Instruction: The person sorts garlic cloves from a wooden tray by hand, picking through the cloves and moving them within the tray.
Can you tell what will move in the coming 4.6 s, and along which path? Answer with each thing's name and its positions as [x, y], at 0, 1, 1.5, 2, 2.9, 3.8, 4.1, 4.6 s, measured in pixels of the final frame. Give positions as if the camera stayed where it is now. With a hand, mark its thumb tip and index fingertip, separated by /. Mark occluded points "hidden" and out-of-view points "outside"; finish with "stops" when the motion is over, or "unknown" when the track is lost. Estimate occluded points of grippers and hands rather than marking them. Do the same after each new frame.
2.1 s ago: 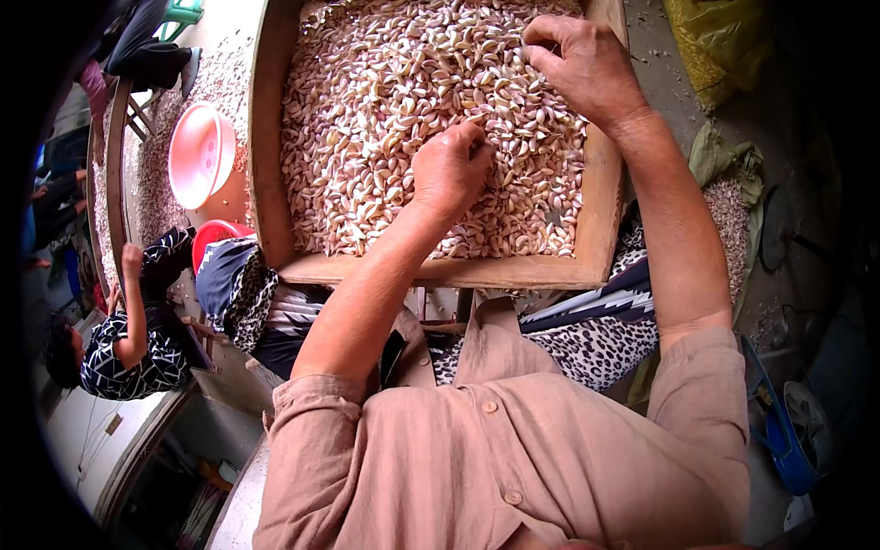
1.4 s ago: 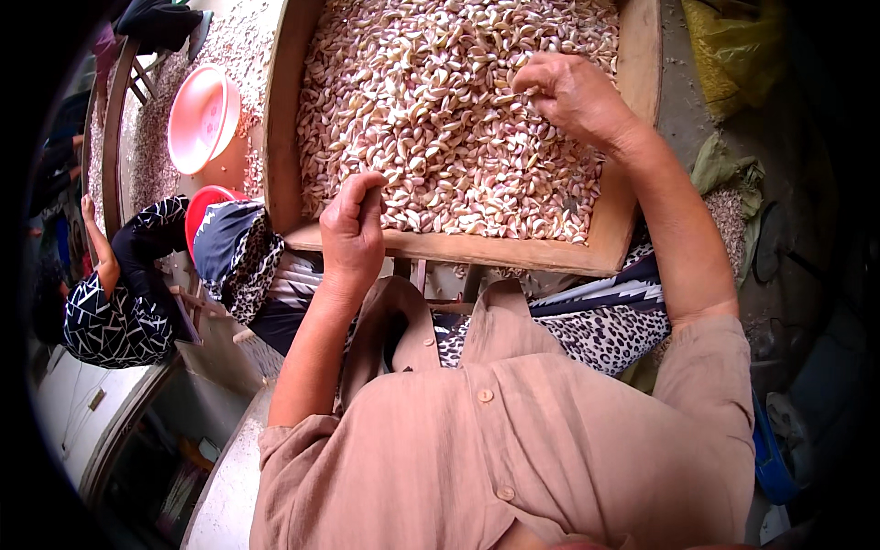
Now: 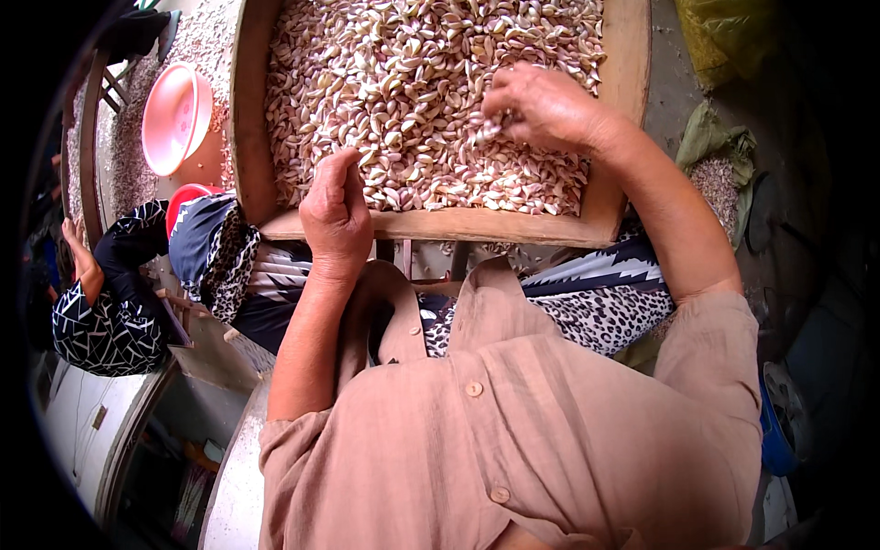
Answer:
left hand: [352, 173]/[356, 154] [355, 170]/[360, 152] [351, 166]/[359, 150] [408, 146]/[428, 154] [322, 166]/[332, 211] [336, 157]/[348, 198] [400, 153]/[420, 166] [440, 159]/[454, 156]
right hand: [512, 127]/[496, 113] [520, 198]/[505, 199] [525, 196]/[513, 198] [487, 135]/[479, 130] [490, 188]/[469, 187] [484, 153]/[488, 153] [481, 142]/[481, 146] [460, 161]/[458, 150]

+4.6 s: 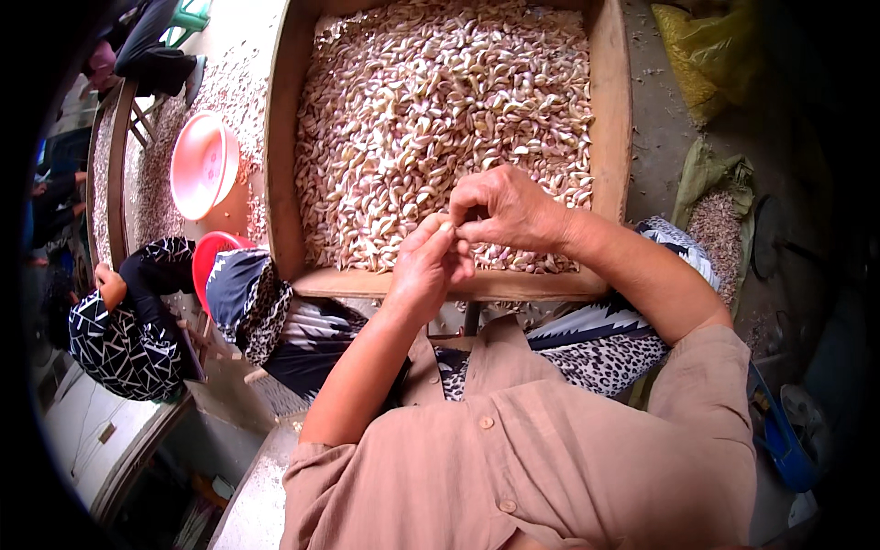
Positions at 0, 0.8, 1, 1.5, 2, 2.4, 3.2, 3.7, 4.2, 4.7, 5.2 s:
left hand: [450, 227]/[462, 224] [464, 229]/[465, 242] [462, 225]/[462, 238] [456, 215]/[456, 230] [457, 217]/[457, 230] [457, 219]/[457, 234] [456, 218]/[456, 233] [460, 221]/[459, 237] [456, 217]/[456, 230] [401, 181]/[409, 191] [401, 178]/[412, 182]
right hand: [467, 230]/[465, 220] [573, 108]/[549, 84] [570, 108]/[542, 86] [531, 144]/[500, 117] [570, 213]/[560, 210] [577, 144]/[554, 130] [582, 114]/[562, 97] [573, 94]/[550, 75] [545, 108]/[532, 96] [488, 121]/[481, 96] [464, 234]/[465, 217]

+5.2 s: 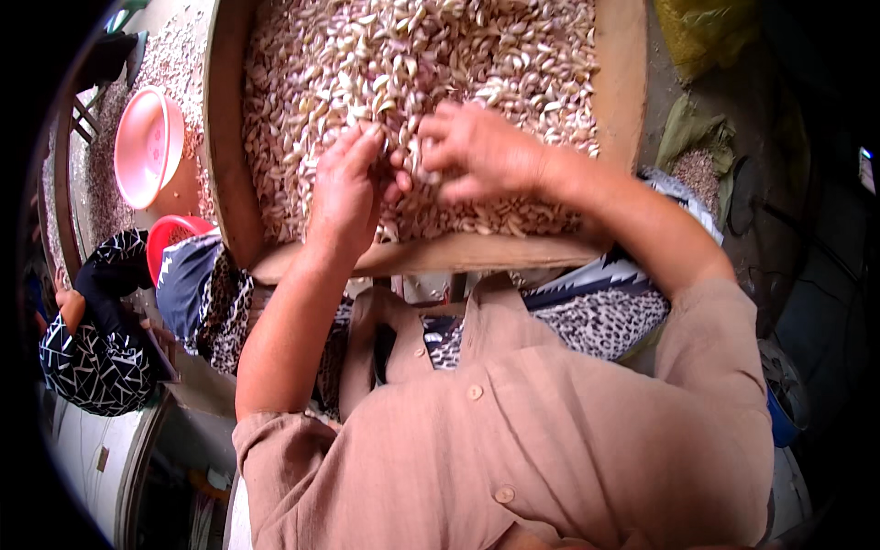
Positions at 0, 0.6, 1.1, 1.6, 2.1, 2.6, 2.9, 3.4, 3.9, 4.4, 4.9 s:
handful of garlic cloves: [385, 165] [389, 172] [397, 179] [410, 187] [418, 191] [417, 192] [403, 184] [403, 184] [409, 183] [401, 178] [397, 173]
left hand: [373, 131]/[387, 134] [382, 138]/[392, 143] [392, 140]/[402, 148] [411, 150]/[418, 161] [420, 155]/[427, 164] [411, 150]/[429, 172] [399, 139]/[414, 167] [401, 140]/[415, 169] [407, 143]/[418, 167] [399, 137]/[410, 163] [391, 130]/[406, 151]
right hand: [448, 193]/[448, 173] [572, 97]/[568, 98] [474, 139]/[469, 131] [490, 118]/[488, 115] [483, 137]/[483, 128] [479, 123]/[465, 118] [534, 66]/[511, 52] [508, 114]/[488, 118] [559, 60]/[535, 52] [518, 109]/[501, 105] [459, 235]/[444, 230]

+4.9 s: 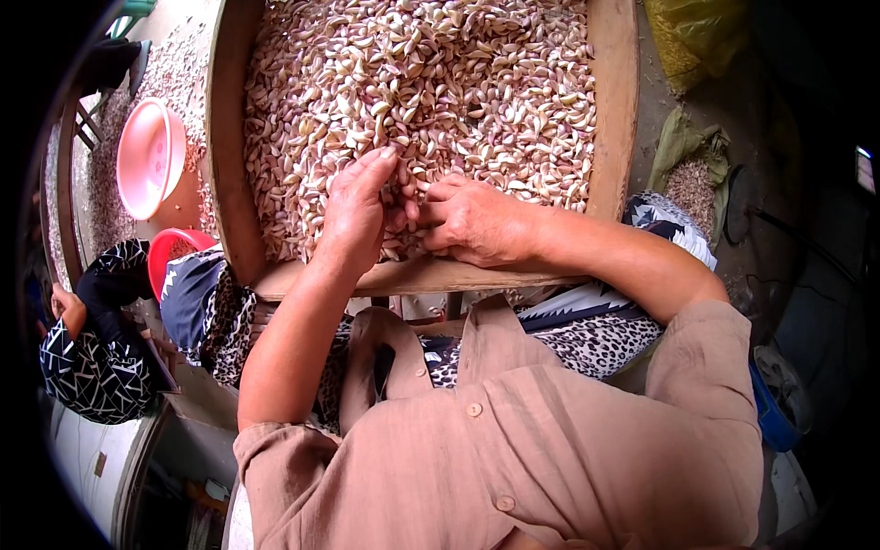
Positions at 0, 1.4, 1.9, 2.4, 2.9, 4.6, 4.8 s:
handful of garlic cloves: [393, 194] hidden hidden hidden hidden [328, 158] [329, 159]
pale garlic clove: hidden [461, 174] [447, 187] [451, 185] [474, 116] hidden hidden
left hand: [388, 151]/[402, 173] [431, 171]/[444, 185] [443, 181]/[445, 189] [442, 178]/[442, 182] [444, 175]/[455, 176] [321, 129]/[338, 117] [325, 132]/[339, 119]
right hand: [454, 253]/[440, 248] [480, 186]/[475, 183] [464, 198]/[456, 192] [461, 186]/[456, 191] [485, 117]/[478, 121] [525, 95]/[526, 90] [486, 127]/[483, 127]

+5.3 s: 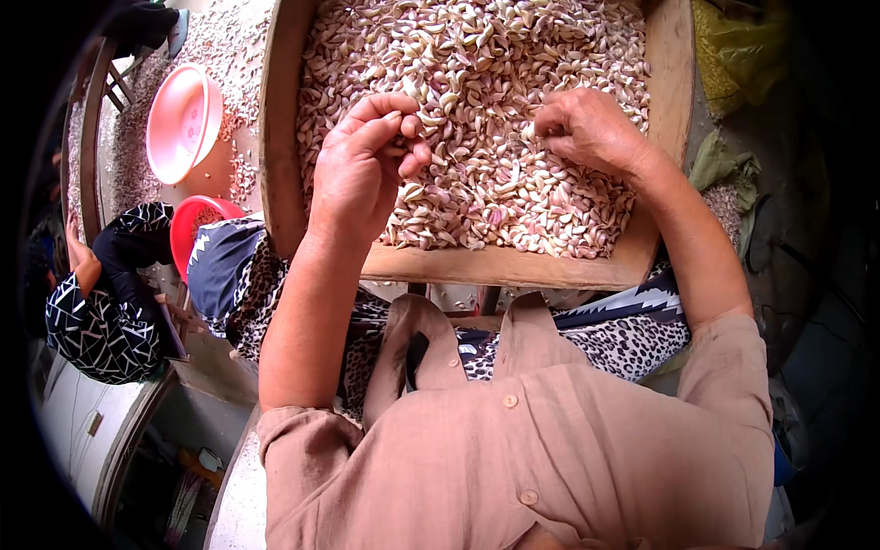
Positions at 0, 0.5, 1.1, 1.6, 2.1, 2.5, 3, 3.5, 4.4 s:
handful of garlic cloves: [396, 143] [400, 138] [397, 142] [407, 144] [459, 187] [453, 180] [440, 167] [429, 157] [418, 152]
left hand: [396, 116]/[413, 105] [399, 112]/[415, 102] [395, 115]/[412, 105] [405, 118]/[421, 110] [467, 154]/[481, 162] [453, 146]/[470, 159] [439, 135]/[457, 144] [426, 122]/[444, 131] [417, 119]/[435, 123]
right hand: [553, 145]/[549, 141] [495, 244]/[487, 237] [584, 113]/[581, 109] [543, 154]/[542, 150] [511, 161]/[511, 155] [515, 155]/[527, 151] [593, 47]/[590, 16] [500, 87]/[494, 54] [580, 102]/[573, 90]

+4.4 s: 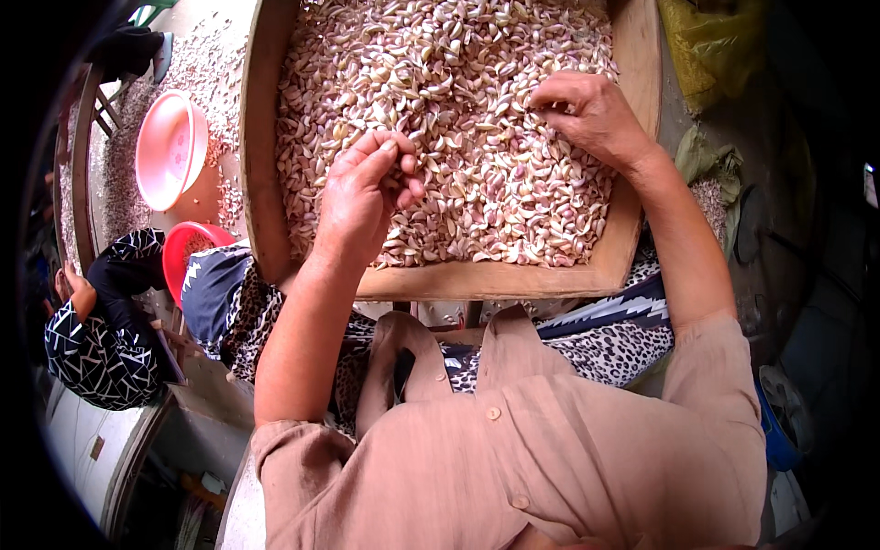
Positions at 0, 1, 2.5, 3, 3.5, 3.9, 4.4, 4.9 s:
left hand: [390, 143]/[407, 147] [391, 148]/[408, 142] [176, 316]/[185, 306] [340, 315]/[349, 300] [361, 327]/[376, 322] [357, 319]/[375, 318] [365, 319]/[383, 319] [363, 325]/[375, 326]
right hand: [550, 114]/[543, 103] [493, 135]/[472, 110] [670, 146]/[676, 118] [690, 194]/[694, 192] [677, 200]/[681, 204] [671, 200]/[679, 202] [672, 198]/[680, 201] [674, 206]/[682, 210]

